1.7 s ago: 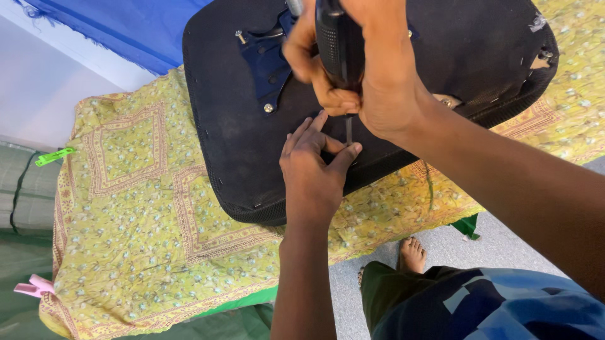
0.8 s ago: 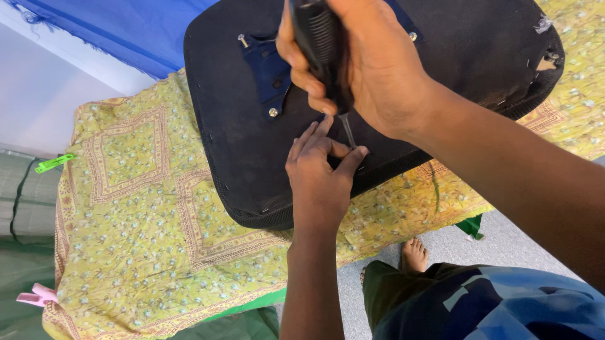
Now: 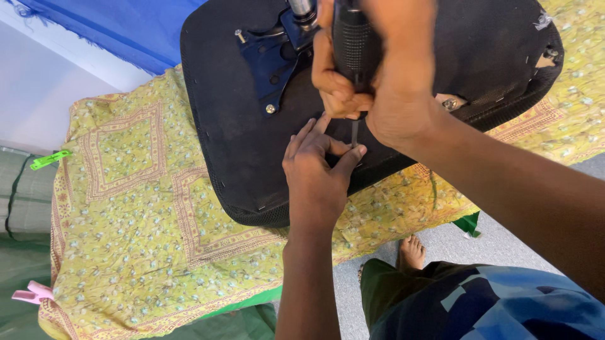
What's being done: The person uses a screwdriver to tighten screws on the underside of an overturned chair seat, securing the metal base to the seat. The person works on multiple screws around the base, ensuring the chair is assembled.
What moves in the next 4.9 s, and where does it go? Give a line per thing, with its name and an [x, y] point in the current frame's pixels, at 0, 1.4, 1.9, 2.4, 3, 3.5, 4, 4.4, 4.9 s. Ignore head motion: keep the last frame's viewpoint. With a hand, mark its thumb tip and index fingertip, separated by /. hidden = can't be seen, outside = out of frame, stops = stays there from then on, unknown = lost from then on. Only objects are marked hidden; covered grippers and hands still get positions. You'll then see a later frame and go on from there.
black-handled screwdriver: [354, 61] [335, 59] [319, 63] [317, 71] [317, 65] [301, 77] [319, 55] [300, 67] [312, 72]
right hand: outside/[326, 53] outside/[328, 66] outside/[322, 79] outside/[313, 74] [323, 1]/[296, 52] [282, 24]/[280, 36] outside/[290, 51] outside/[271, 46] outside/[287, 64]

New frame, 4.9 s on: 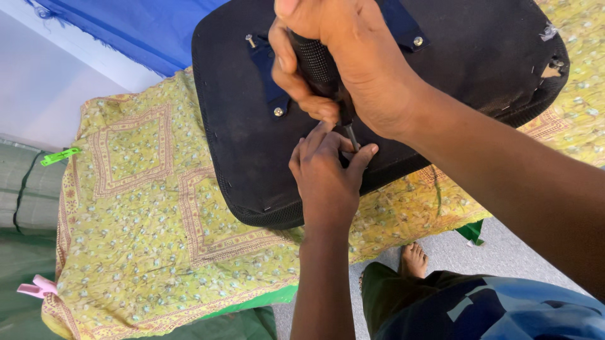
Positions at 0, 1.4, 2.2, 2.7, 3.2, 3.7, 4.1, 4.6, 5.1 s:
black-handled screwdriver: [324, 76] [369, 62] [351, 87] [343, 87] [333, 77] [341, 79] [348, 58] [367, 54] [367, 45]
left hand: [376, 149]/[349, 155] [366, 151]/[356, 151] [371, 148]/[354, 150] [363, 140]/[344, 140] [368, 139]/[350, 146] [368, 142]/[351, 144] [369, 140]/[354, 148] stops
right hand: outside/[299, 67] outside/[352, 29] [355, 7]/[342, 101] [341, 27]/[327, 103] [337, 2]/[312, 75] [329, 22]/[318, 52] outside/[322, 26] outside/[335, 51] outside/[350, 29]

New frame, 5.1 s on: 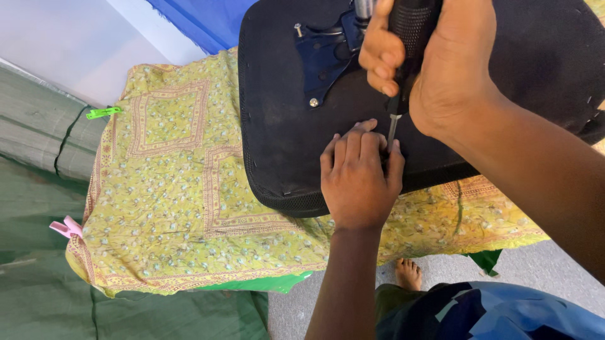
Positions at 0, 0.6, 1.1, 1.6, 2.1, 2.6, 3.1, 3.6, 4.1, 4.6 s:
black-handled screwdriver: [408, 47] [399, 75] [394, 67] [385, 60] [383, 68] [377, 70] [373, 71] [401, 61] [398, 75] [366, 81]
left hand: [395, 144]/[380, 150] [391, 156]/[382, 145] [388, 158]/[381, 148] [391, 160]/[382, 144] [389, 155]/[380, 146] [390, 155]/[381, 146] [388, 157]/[382, 145] [386, 155]/[383, 148] [388, 158]/[383, 149] [391, 157]/[383, 146]
right hand: outside/[394, 29] [434, 18]/[386, 59] outside/[374, 67] outside/[361, 55] [414, 4]/[367, 86] [431, 27]/[361, 91] [384, 20]/[361, 88] outside/[380, 66] [416, 18]/[376, 89] [358, 31]/[334, 46]

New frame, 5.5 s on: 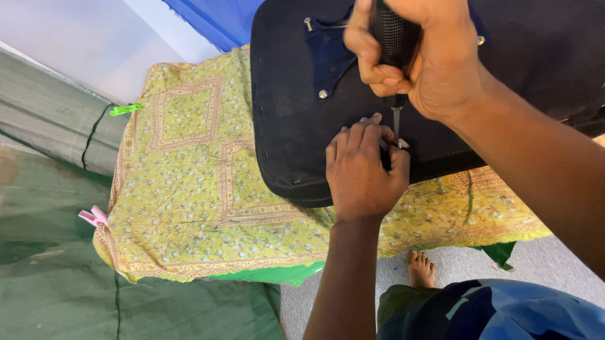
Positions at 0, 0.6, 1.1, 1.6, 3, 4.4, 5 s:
black-handled screwdriver: [396, 49] [419, 43] [423, 44] [410, 44] [390, 62] [381, 40] [387, 50]
small silver screw: [396, 145] [396, 146] [396, 147] [398, 146] [382, 149] [389, 144] hidden
left hand: [393, 150]/[387, 138] [395, 152]/[388, 138] [395, 153]/[393, 132] [396, 151]/[391, 133] [402, 106]/[381, 77] [412, 40]/[356, 24] [417, 54]/[371, 46]
right hand: outside/[374, 38] outside/[405, 40] outside/[412, 42] outside/[388, 41] outside/[376, 30] [403, 12]/[405, 37] [390, 23]/[388, 39]

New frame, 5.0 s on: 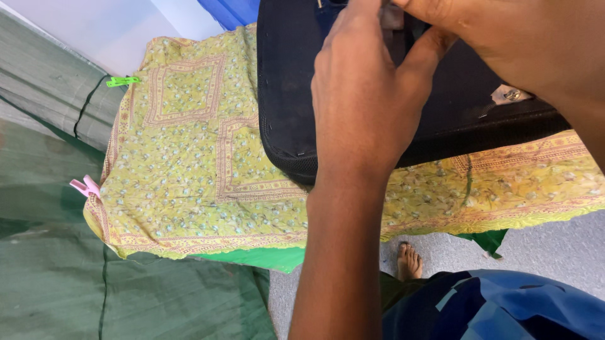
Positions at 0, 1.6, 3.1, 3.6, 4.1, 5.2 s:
black-handled screwdriver: [412, 28] [410, 24] [416, 29] [412, 19] [415, 20] [423, 35]
left hand: [446, 31]/[399, 20] [441, 25]/outside [449, 20]/outside [431, 15]/outside [432, 24]/[405, 1] [461, 40]/[409, 36]

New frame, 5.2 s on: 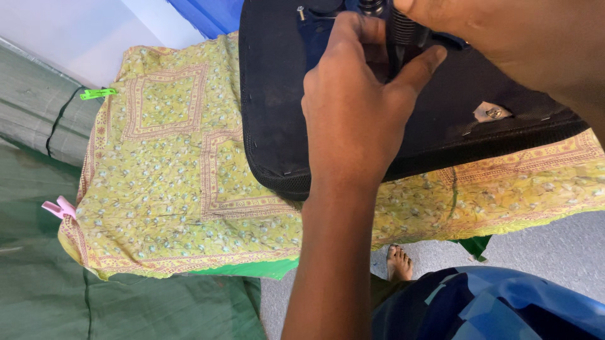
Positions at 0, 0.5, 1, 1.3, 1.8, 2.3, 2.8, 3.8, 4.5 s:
black-handled screwdriver: [405, 40] [400, 38] [399, 38] [392, 31] [399, 37] [395, 42] [404, 30] [395, 29] [386, 27]
left hand: [442, 45]/[391, 41] [427, 46]/[407, 23] [437, 27]/outside [422, 27]/[387, 5] [431, 32]/outside [433, 33]/[385, 20] [418, 53]/[379, 11] [420, 36]/[370, 11] [428, 11]/[379, 1]
right hand: [419, 15]/[413, 27] [412, 9]/[407, 18] [406, 9]/[401, 11] [427, 4]/[415, 14] [408, 4]/[400, 9] [410, 5]/[402, 16] outside/[424, 17] [415, 1]/[400, 11] [404, 8]/[393, 15]

